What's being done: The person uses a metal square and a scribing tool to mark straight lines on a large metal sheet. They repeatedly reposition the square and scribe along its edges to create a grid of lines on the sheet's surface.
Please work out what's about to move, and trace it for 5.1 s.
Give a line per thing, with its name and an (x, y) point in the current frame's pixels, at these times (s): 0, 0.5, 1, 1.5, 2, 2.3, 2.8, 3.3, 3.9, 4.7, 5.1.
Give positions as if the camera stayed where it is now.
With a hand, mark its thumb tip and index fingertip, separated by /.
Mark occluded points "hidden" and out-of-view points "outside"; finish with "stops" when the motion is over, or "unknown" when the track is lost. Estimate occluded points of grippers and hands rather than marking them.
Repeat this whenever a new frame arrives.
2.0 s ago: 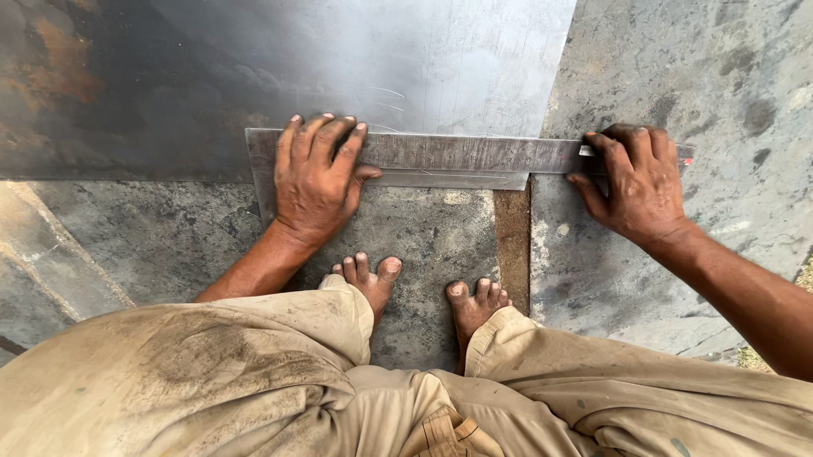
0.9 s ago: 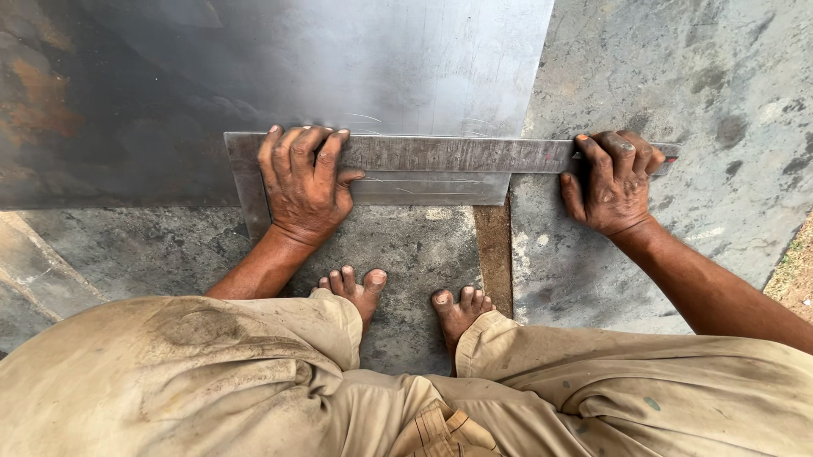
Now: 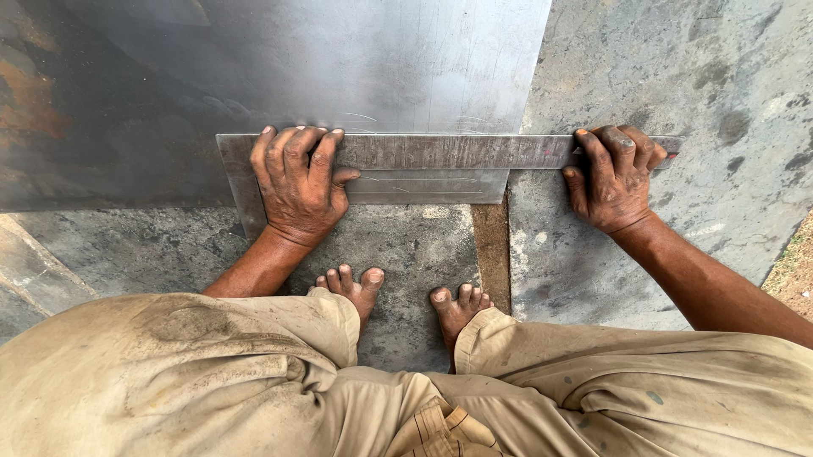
L-shaped metal square: (423, 151) (442, 149) (443, 148) (425, 150) (426, 146) (441, 140) (436, 137) (436, 135) (442, 131) (449, 140) (437, 142)
thin metal scribing tool: (622, 154) (635, 151) (635, 151) (626, 152) (627, 149) (638, 140) (478, 118) (470, 114) (621, 114) (629, 134) (623, 137)
left hand: (358, 165)/(336, 132) (363, 165)/(347, 132) (365, 164)/(350, 128) (360, 163)/(340, 130) (359, 161)/(340, 127) (368, 156)/(353, 120) (369, 148)/(358, 117) (368, 146)/(356, 114) (371, 150)/(352, 111) (372, 150)/(355, 118) (366, 152)/(348, 120)
right hand: (567, 170)/(580, 133) (576, 168)/(588, 132) (578, 168)/(591, 132) (568, 166)/(583, 130) (568, 162)/(584, 126) (582, 163)/(597, 121) (480, 126)/(455, 110) (475, 131)/(451, 110) (562, 150)/(586, 97) (564, 158)/(587, 123) (562, 164)/(580, 121)

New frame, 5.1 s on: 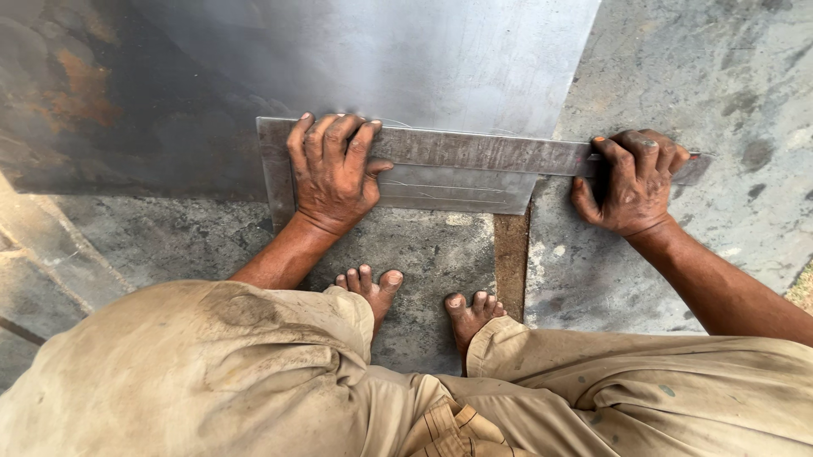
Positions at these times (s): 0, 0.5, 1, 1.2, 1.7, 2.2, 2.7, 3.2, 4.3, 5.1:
L-shaped metal square: (457, 150) (446, 149) (445, 149) (445, 149) (446, 150) (458, 151) (448, 151) (445, 148) (466, 130) (414, 120)
thin metal scribing tool: (642, 156) (627, 160) (628, 162) (628, 161) (628, 163) (635, 160) (631, 163) (626, 162) (653, 126) (442, 110)
left hand: (388, 155)/(373, 123) (378, 156)/(362, 124) (380, 157)/(363, 123) (379, 157)/(364, 124) (380, 157)/(365, 124) (388, 158)/(373, 125) (383, 158)/(367, 124) (380, 155)/(364, 122) (400, 145)/(384, 102) (431, 162)/(434, 144)
right hand: (579, 179)/(599, 138) (579, 180)/(594, 140) (579, 180)/(595, 140) (580, 180)/(596, 141) (580, 181)/(596, 143) (585, 180)/(600, 143) (580, 180)/(597, 141) (577, 175)/(595, 138) (642, 126)/(622, 104) (441, 125)/(431, 105)

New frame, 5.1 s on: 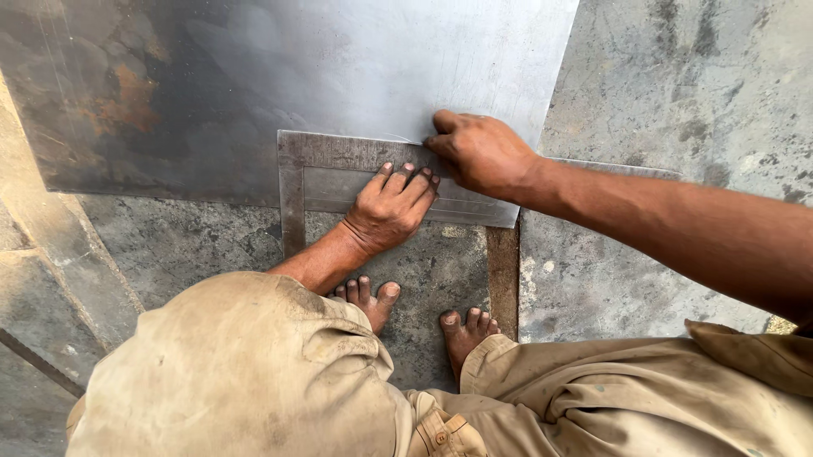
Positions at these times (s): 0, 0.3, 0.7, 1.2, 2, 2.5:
L-shaped metal square: (413, 155) (456, 161) (451, 147) (447, 150) (463, 140) (430, 185)
thin metal scribing tool: (438, 149) (590, 159) (583, 134) (471, 141) (579, 145) (590, 290)
large metal sheet: (286, 95) (286, 95) (286, 95) (286, 95) (286, 95) (275, 44)
left hand: (428, 193)/(431, 177) (425, 192)/(430, 175) (421, 184)/(425, 156) (449, 190)/(445, 149) (428, 174)/(428, 146) (114, 89)/(40, 87)
right hand: (437, 161)/(429, 145) (586, 159)/(577, 153) (577, 132)/(560, 118) (463, 146)/(456, 129) (570, 168)/(576, 133) (567, 310)/(590, 297)

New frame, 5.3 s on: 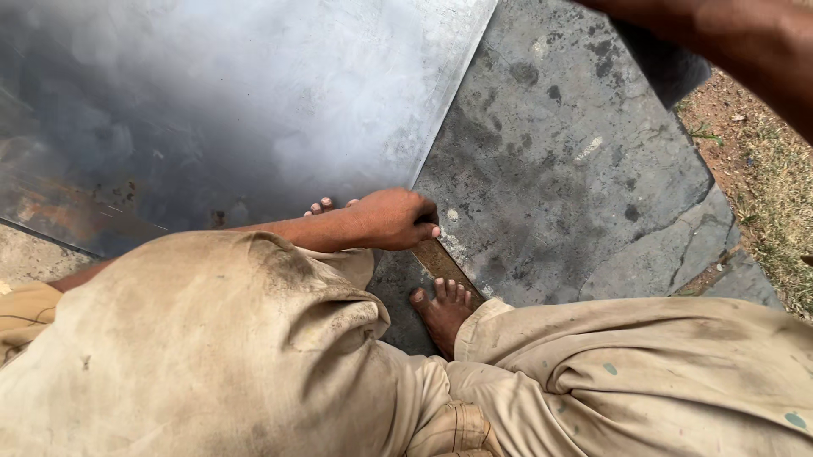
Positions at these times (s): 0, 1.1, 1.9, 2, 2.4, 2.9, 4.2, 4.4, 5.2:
L-shaped metal square: (654, 57) (438, 151) (417, 167) (417, 170) (415, 170) (419, 178) stops
thin metal scribing tool: hidden (489, 244) (466, 300) (465, 302) stops
large metal sheet: (216, 114) (242, 47) stops
left hand: (434, 233)/(425, 226) (388, 82)/(410, 43) (371, 73)/(404, 55) (369, 74)/(401, 56) (368, 74)/(398, 57) (366, 76)/(394, 56) stops
right hand: (514, 42)/(552, 22) (458, 239)/(494, 233) (436, 286)/(466, 278) (434, 289)/(465, 282) (435, 292)/(464, 284) (441, 299)/(470, 285) stops

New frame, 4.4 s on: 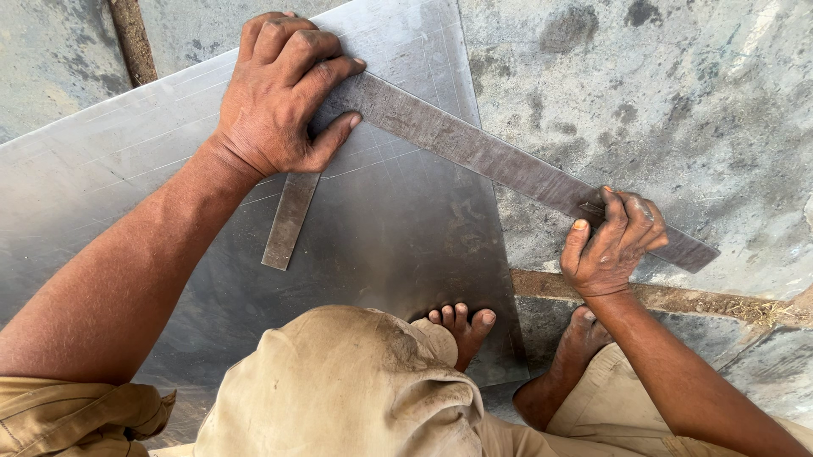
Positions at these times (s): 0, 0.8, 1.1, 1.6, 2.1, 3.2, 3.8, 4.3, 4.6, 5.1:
L-shaped metal square: (480, 151) (483, 152) (484, 153) (482, 151) (480, 152) (503, 117) (476, 110) (469, 122) (475, 117) (453, 82)
thin metal scribing tool: (614, 217) (616, 217) (615, 218) (616, 217) (613, 218) (608, 165) (499, 86) (486, 108) (552, 123) (473, 60)
left hand: (348, 117)/(352, 70) (352, 118)/(354, 72) (351, 117)/(353, 71) (351, 117)/(354, 71) (349, 118)/(350, 72) (387, 53)/outside (464, 131)/(457, 100) (458, 145)/(449, 116) (457, 138)/(450, 110) (470, 119)/(463, 79)
right hand: (582, 223)/(606, 191) (583, 223)/(606, 192) (585, 222)/(608, 192) (583, 222)/(606, 192) (582, 223)/(605, 192) (567, 173)/(601, 133) (496, 97)/(496, 84) (490, 112)/(486, 103) (546, 127)/(546, 118) (469, 64)/(460, 50)

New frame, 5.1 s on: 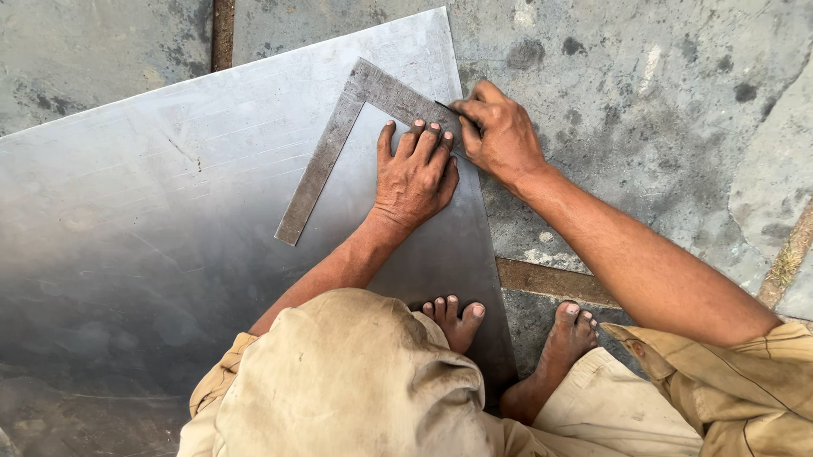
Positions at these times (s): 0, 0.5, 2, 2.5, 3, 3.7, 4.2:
L-shaped metal square: (447, 123) (479, 140) (461, 166) (450, 170) (457, 171) (465, 192) (473, 167)
thin metal scribing tool: (462, 116) (580, 179) (597, 251) (585, 254) (589, 252) (599, 243) (580, 202)
left hand: (461, 154)/(455, 122) (416, 127)/(428, 89) (358, 119)/(364, 74) (352, 124)/(360, 75) (357, 127)/(361, 82) (370, 124)/(344, 118) (387, 63)/(369, 18)
right hand: (460, 119)/(452, 108) (543, 183)/(564, 157) (555, 256)/(577, 232) (539, 259)/(567, 241) (544, 259)/(570, 240) (545, 252)/(580, 232) (522, 208)/(561, 187)

